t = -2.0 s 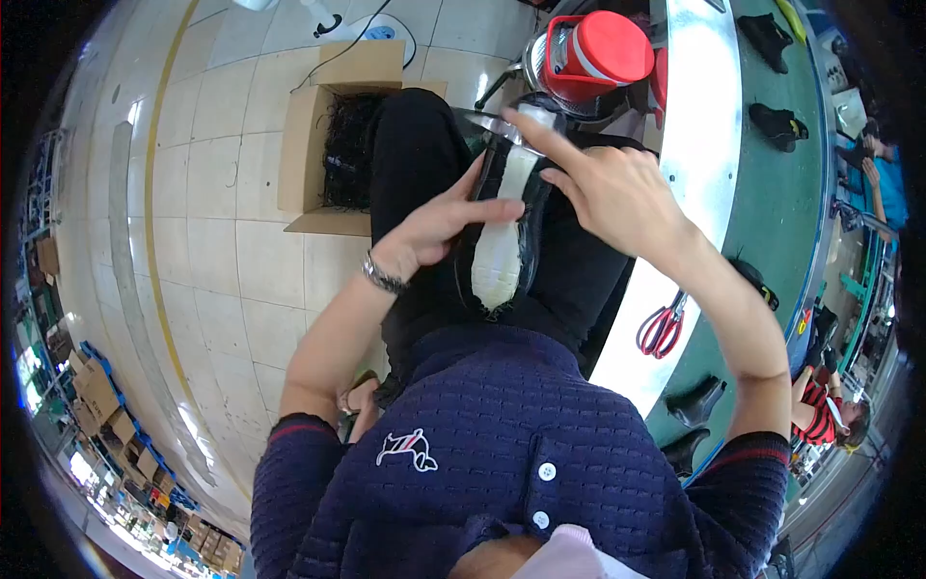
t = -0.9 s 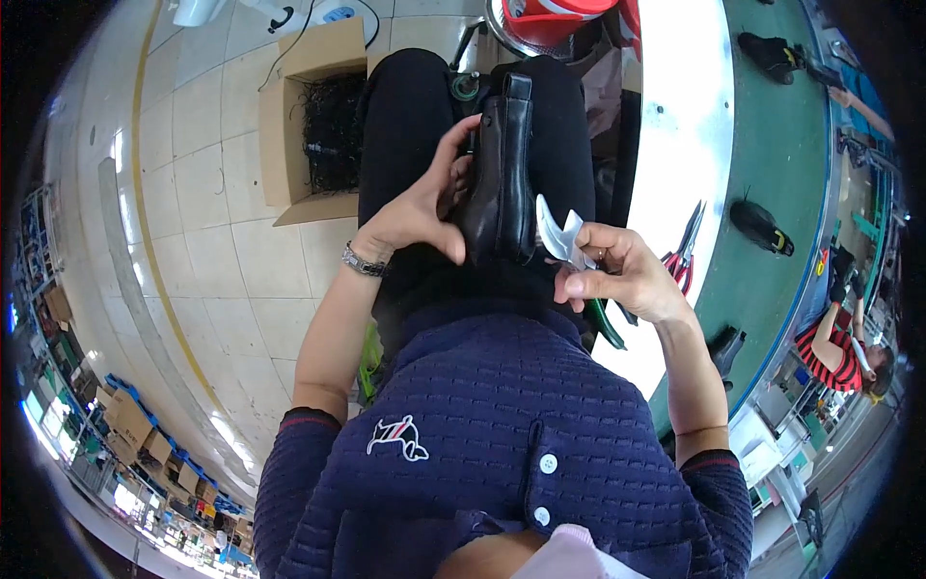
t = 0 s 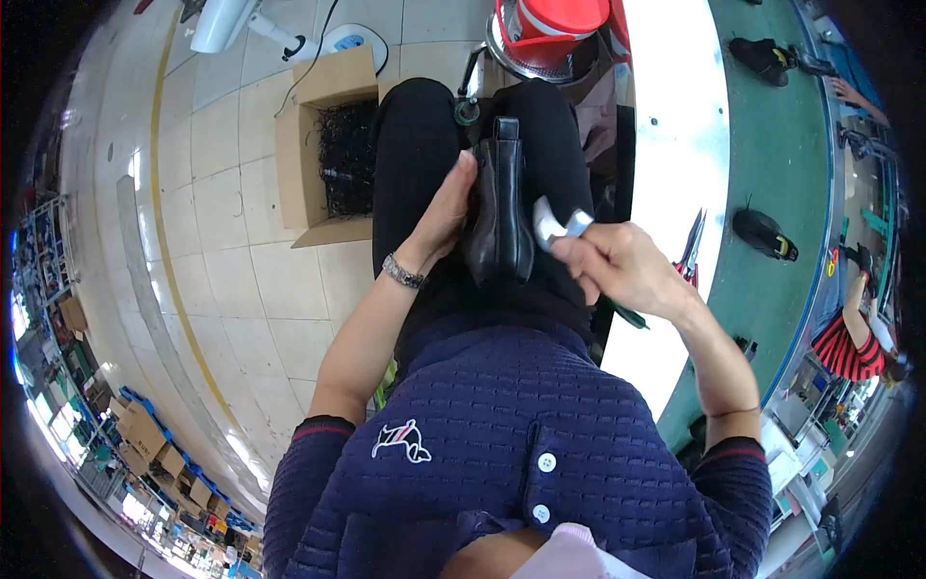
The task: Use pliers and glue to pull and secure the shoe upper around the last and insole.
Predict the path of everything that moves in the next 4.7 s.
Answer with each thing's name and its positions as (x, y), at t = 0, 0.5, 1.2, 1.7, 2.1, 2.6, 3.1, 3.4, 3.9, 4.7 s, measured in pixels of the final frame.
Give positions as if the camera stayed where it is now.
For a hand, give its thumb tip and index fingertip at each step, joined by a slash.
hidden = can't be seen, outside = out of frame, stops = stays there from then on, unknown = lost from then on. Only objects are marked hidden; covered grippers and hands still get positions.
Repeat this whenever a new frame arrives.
black ankle boot with white insole: (499, 206) (485, 162) (762, 309) (759, 314) (756, 320) (750, 329) stops
black ankle boot with white insole: (764, 234) (764, 234) (764, 234) (762, 245) (718, 232) (456, 142) (470, 172) (447, 187) (472, 191) (495, 218)
green-handled lasting pliers: (579, 253) (668, 228) stops
left hand: (467, 154)/(512, 166) (542, 120)/(601, 148) (585, 125)/(601, 137) (583, 183)/(594, 180) (613, 256)/(677, 151) (497, 236)/(422, 118) (486, 270)/(413, 131) (452, 197)/(393, 101) (494, 208)/(449, 141) (476, 216)/(493, 151)
right hand: (562, 241)/(589, 276) (617, 277)/(630, 210) (759, 326)/(771, 338) (783, 245)/(781, 249) (825, 264)/(815, 227) (495, 169)/(490, 89) (514, 252)/(518, 163) (533, 252)/(506, 160) (521, 209)/(533, 203) (514, 301)/(527, 207)

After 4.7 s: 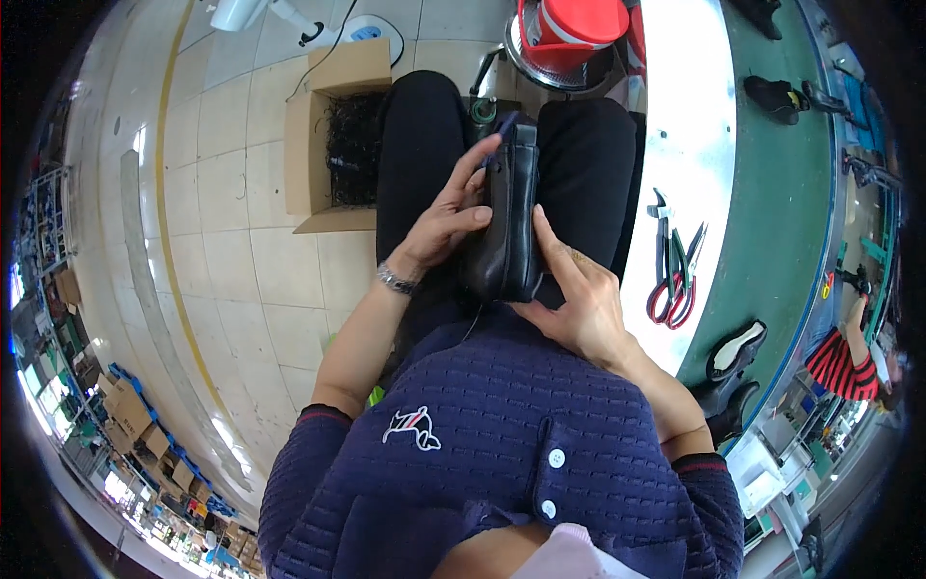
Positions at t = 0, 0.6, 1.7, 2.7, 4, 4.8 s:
black ankle boot with white insole: (503, 217) (505, 236) (426, 195) (491, 177) (491, 180) (498, 179)
green-handled lasting pliers: (667, 243) (667, 243) (663, 232) (552, 138) (533, 103) (669, 187)
thin black strip: hidden hidden (383, 156) (501, 142) (497, 139) (491, 122)
left hand: (486, 214)/(504, 153) (535, 197)/(520, 193) (402, 159)/(427, 159) (496, 95)/(502, 74) (491, 97)/(496, 73) (495, 78)/(484, 58)
right hand: (515, 299)/(536, 209) (518, 271)/(529, 244) (662, 243)/(679, 231) (548, 160)/(546, 115) (551, 137)/(531, 60) (665, 211)/(685, 191)

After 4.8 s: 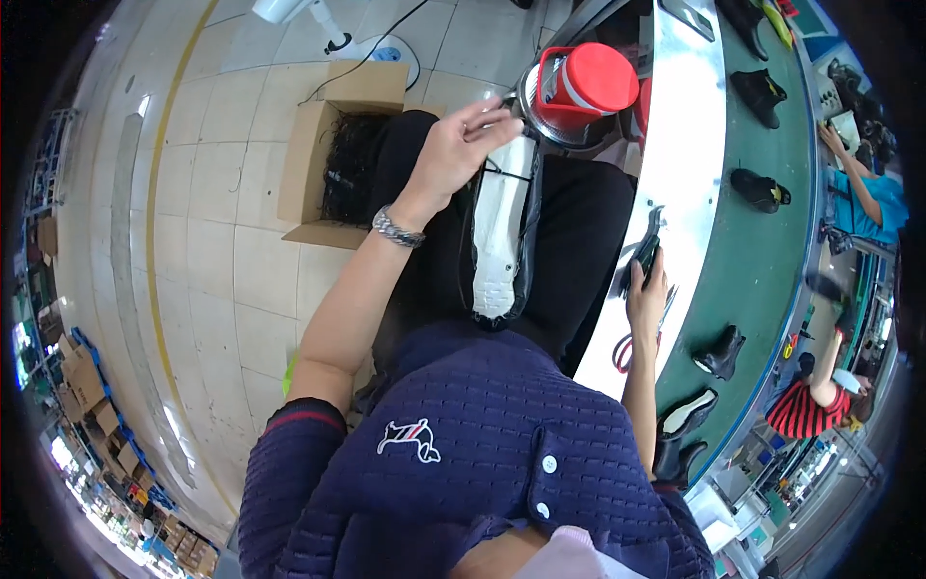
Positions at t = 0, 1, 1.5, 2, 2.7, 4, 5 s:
black ankle boot with white insole: (502, 224) (502, 229) (498, 225) (515, 221) (490, 225) stops
green-handled lasting pliers: (647, 246) (646, 253) (646, 253) (646, 253) (650, 251) (443, 161) (455, 218)
red-handled scissors: (631, 347) (563, 290) (536, 288) (649, 334) stops
thin black strip: (502, 171) (498, 174) (498, 171) (341, 89) hidden hidden hidden
left hand: (516, 133)/(506, 110) (492, 170)/(488, 171) (492, 168)/(486, 165) (366, 85)/(381, 84) (492, 224)/(454, 232) (509, 192)/(499, 152) (480, 221)/(481, 194)
right hand: (640, 268)/(662, 251) (591, 315)/(533, 316) (529, 284)/(518, 324) (636, 331)/(647, 333) (669, 231)/(657, 224) (550, 168)/(500, 118) (536, 238)/(497, 178)

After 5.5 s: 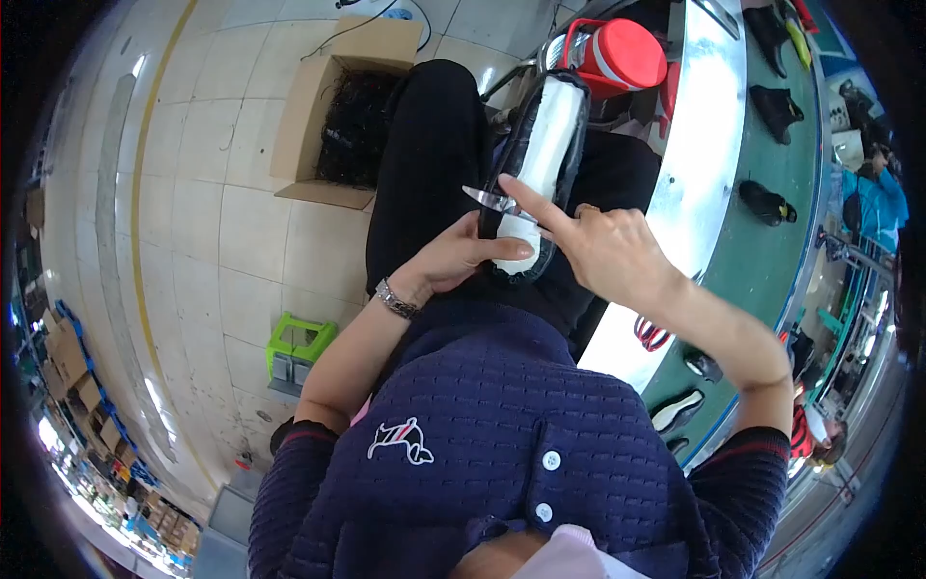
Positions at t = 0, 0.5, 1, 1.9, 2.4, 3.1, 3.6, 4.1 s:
black ankle boot with white insole: (538, 171) (577, 164) (643, 121) (644, 119) (636, 111) (646, 108) (609, 135) (643, 101)
green-handled lasting pliers: (518, 211) (569, 260) (688, 188) (697, 130) (719, 118) (654, 169) (651, 184) (678, 97)
left hand: (522, 251)/(522, 221) (541, 306)/(539, 272) (637, 107)/(622, 85) (601, 154)/(627, 109) (601, 147)/(624, 105) (600, 91)/(611, 65) (596, 145)/(589, 114) (585, 124)/(597, 95)
right hand: (566, 243)/(510, 186) (597, 288)/(576, 234) (664, 206)/(668, 170) (667, 152)/(677, 110) (674, 143)/(690, 106) (638, 179)/(624, 141) (653, 181)/(649, 138) (646, 139)/(660, 85)

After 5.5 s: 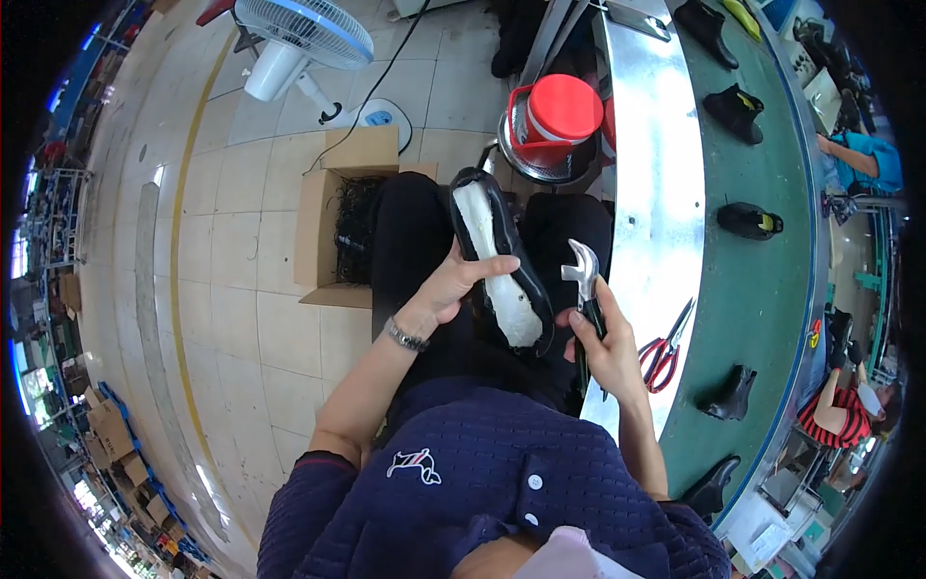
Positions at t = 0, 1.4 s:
black ankle boot with white insole: (499, 263) (623, 273)
green-handled lasting pliers: (586, 297) (655, 363)
left hand: (514, 265)/(495, 226) (588, 331)/(646, 228)
right hand: (579, 316)/(591, 275) (633, 365)/(635, 393)

